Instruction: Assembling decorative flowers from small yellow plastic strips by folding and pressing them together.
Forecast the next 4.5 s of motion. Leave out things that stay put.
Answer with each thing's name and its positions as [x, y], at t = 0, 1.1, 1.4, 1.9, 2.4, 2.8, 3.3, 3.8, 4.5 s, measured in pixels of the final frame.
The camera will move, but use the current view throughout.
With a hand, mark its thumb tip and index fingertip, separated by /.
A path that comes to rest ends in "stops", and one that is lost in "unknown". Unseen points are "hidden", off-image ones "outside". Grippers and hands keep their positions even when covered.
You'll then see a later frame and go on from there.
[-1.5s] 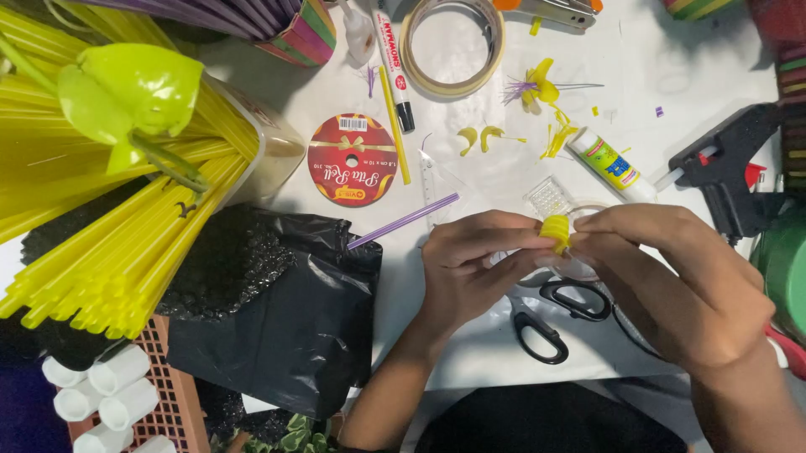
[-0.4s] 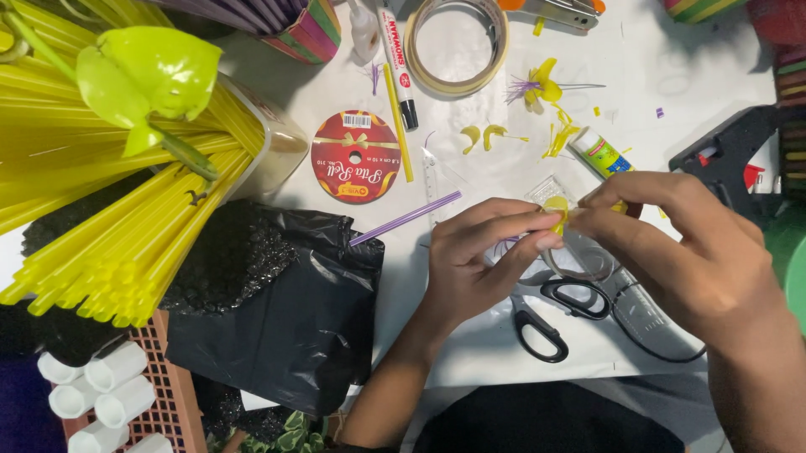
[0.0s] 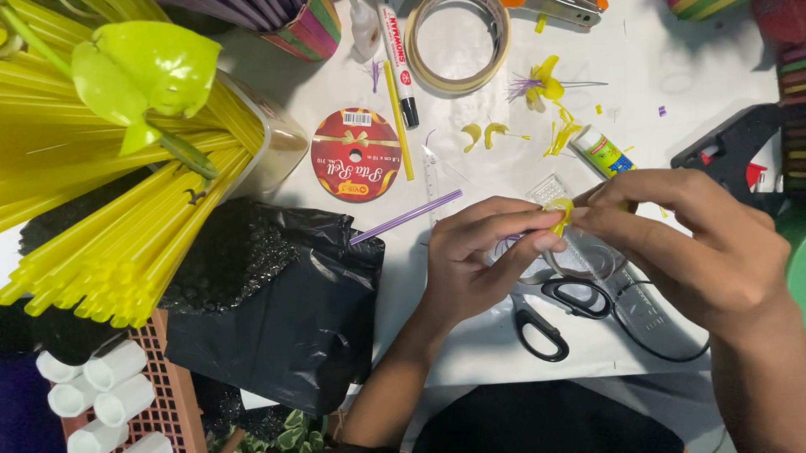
left hand: [549, 236]/[554, 218] [555, 240]/[554, 219] [558, 243]/[555, 220] [552, 240]/[555, 220] [544, 225]/[549, 210] [547, 223]/[550, 205] [533, 218]/[550, 212] [536, 218]/[552, 210] [541, 220]/[553, 207]
right hand: [609, 220]/[584, 209] [586, 220]/[582, 212] [585, 223]/[584, 209] [582, 219]/[587, 203] [570, 210]/[571, 194] [580, 208]/[575, 199] [570, 214]/[574, 201] [573, 205]/[578, 202] [575, 206]/[579, 200]

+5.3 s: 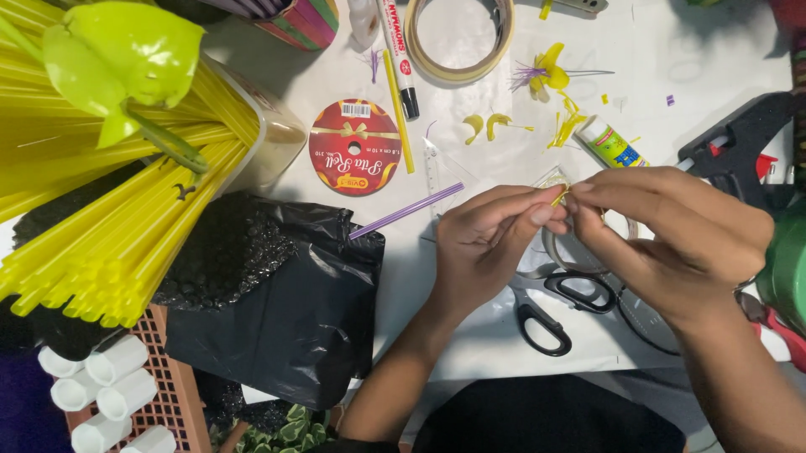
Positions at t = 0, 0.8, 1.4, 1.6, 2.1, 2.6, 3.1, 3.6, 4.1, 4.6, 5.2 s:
curled yellow plastic petal piece: [559, 195] [558, 193] [561, 194] [562, 195] [560, 190] [562, 189] [567, 209] [563, 198] [563, 195] [556, 191] [554, 191]
left hand: [546, 209]/[560, 192] [545, 208]/[557, 191] [548, 210]/[559, 192] [545, 207]/[560, 192] [548, 206]/[557, 186] [545, 210]/[559, 189] [548, 221]/[569, 211] [546, 209]/[567, 203] [545, 208]/[565, 202] [542, 207]/[561, 193] [541, 206]/[554, 191]
right hand: [570, 196]/[586, 195] [569, 196]/[577, 190] [572, 202]/[576, 191] [576, 195]/[584, 189] [567, 187]/[582, 185] [568, 193]/[586, 180] [574, 206]/[595, 198] [576, 189]/[598, 186] [572, 192]/[592, 186] [569, 191]/[576, 190] [566, 197]/[567, 195]

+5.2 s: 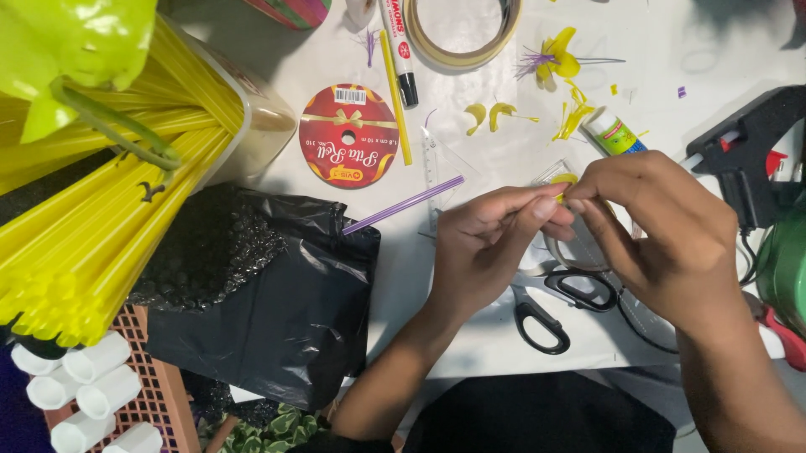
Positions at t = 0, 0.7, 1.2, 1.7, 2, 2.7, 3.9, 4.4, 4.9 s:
curled yellow plastic petal piece: [563, 187] [563, 186] [567, 184] [570, 181] [569, 180] [565, 186] [573, 187] [576, 207] [588, 238]
left hand: [548, 204]/[562, 188] [552, 209]/[568, 190] [550, 205]/[566, 188] [558, 204]/[566, 182] [555, 205]/[555, 194] [553, 208]/[561, 197] [568, 215]/[565, 193] [553, 217]/[535, 201] [568, 250]/[554, 232]
right hand: [577, 195]/[578, 193] [576, 195]/[583, 186] [583, 195]/[590, 182] [576, 188]/[592, 185] [578, 194]/[589, 187] [578, 200]/[582, 194] [589, 200]/[594, 195] [589, 217]/[597, 211] [620, 252]/[624, 253]

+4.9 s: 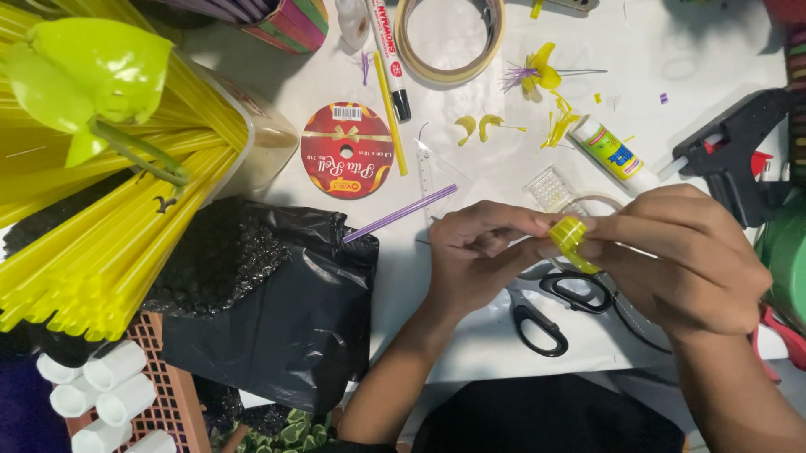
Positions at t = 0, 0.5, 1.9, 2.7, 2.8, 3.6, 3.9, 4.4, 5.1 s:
curled yellow plastic petal piece: [570, 239] [563, 216] [562, 215] [573, 222] [578, 226] [580, 230] [529, 192] [368, 182] [453, 179]
yellow and purple flower on a wire stem: [539, 72] [539, 72] [539, 72] [539, 72] [539, 72] [539, 72] [539, 72] [539, 72] [566, 60]
left hand: [554, 251]/[539, 234] [538, 228]/[528, 210] [544, 227]/[543, 212] [568, 230]/[558, 208] [568, 238]/[564, 228] [557, 242]/[562, 229] [523, 205]/[513, 193] [365, 198]/[349, 193] [452, 197]/[438, 192]
right hand: [598, 251]/[603, 252] [563, 255]/[595, 211] [577, 223]/[566, 208] [576, 224]/[585, 201] [579, 231]/[589, 208] [581, 236]/[591, 202] [615, 236]/[624, 227] [566, 235]/[564, 223] [591, 74]/[590, 77]

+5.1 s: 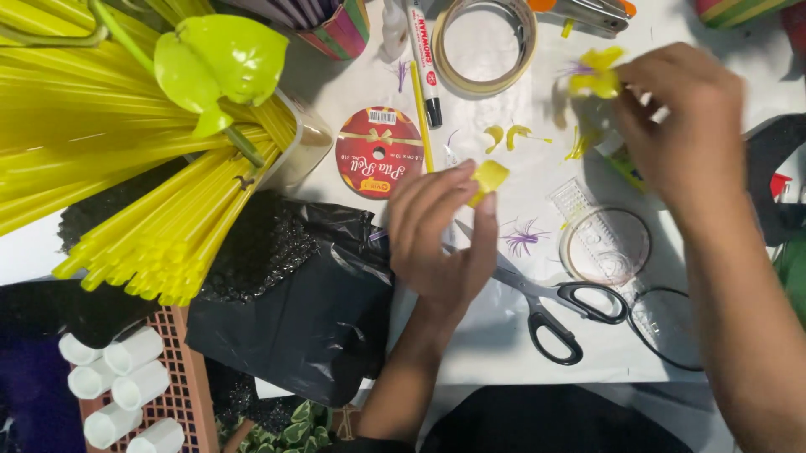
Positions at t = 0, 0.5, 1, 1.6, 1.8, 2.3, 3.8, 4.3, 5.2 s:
curled yellow plastic petal piece: [489, 179] [622, 257] [612, 279] [613, 272] [613, 272] [615, 267] [522, 201] [569, 248] [594, 252]
curled yellow plastic petal piece: hidden hidden hidden hidden hidden hidden [526, 242] [553, 253] [607, 273]
yellow and purple flower on a wire stem: [594, 74] [793, 288] [799, 327] [776, 312] [772, 308] [740, 291] [632, 176] [555, 176] [555, 176]
left hand: [486, 196]/[473, 190] [598, 264]/[607, 248] [594, 272]/[605, 255] [601, 280]/[601, 257] [601, 277]/[601, 258] [597, 267]/[603, 253] [532, 207]/[535, 189] [560, 246]/[574, 235] [583, 255]/[596, 237]
right hand: [617, 89]/[617, 91] [717, 290]/[708, 281] [723, 313]/[710, 300] [736, 318]/[690, 288] [723, 307]/[685, 282] [708, 301]/[667, 282] [623, 208]/[630, 197] [547, 270]/[559, 261] [618, 260]/[619, 251]

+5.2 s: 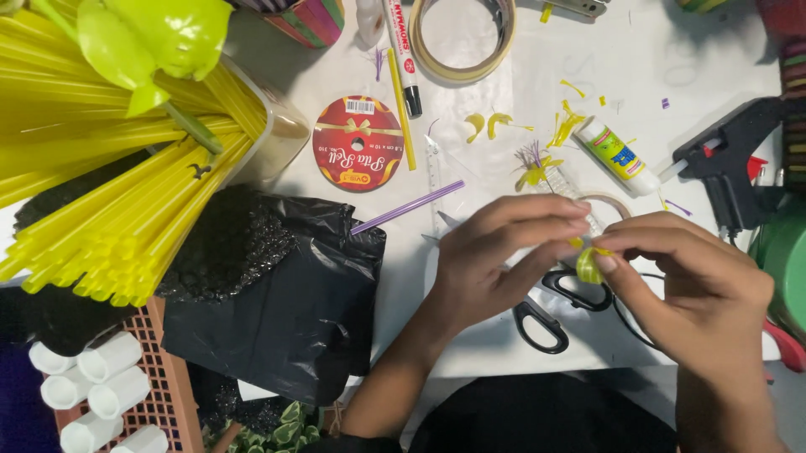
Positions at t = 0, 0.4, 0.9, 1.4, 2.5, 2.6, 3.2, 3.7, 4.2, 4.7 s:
curled yellow plastic petal piece: [576, 243] [590, 255] [570, 255] [566, 255] [576, 242] [576, 242] [581, 239] [582, 237] [579, 250] [577, 256]
curled yellow plastic petal piece: [589, 264] [608, 264] [603, 273] [587, 279] [584, 266] [583, 267] [589, 262] [588, 259] [586, 263] [585, 268]
left hand: [565, 246]/[577, 227] [574, 258]/[594, 239] [579, 265]/[585, 245] [559, 260]/[576, 242] [567, 247]/[584, 227] [569, 247]/[585, 228] [574, 241]/[588, 226] [572, 240]/[588, 224] [572, 252]/[582, 234] [575, 257]/[587, 241]
right hand: [601, 251]/[602, 241] [619, 255]/[614, 230] [614, 265]/[614, 246] [593, 268]/[592, 263] [589, 255]/[611, 238] [588, 253]/[613, 239] [596, 253]/[619, 229] [602, 249]/[641, 225] [595, 255]/[664, 245] [593, 256]/[660, 245]

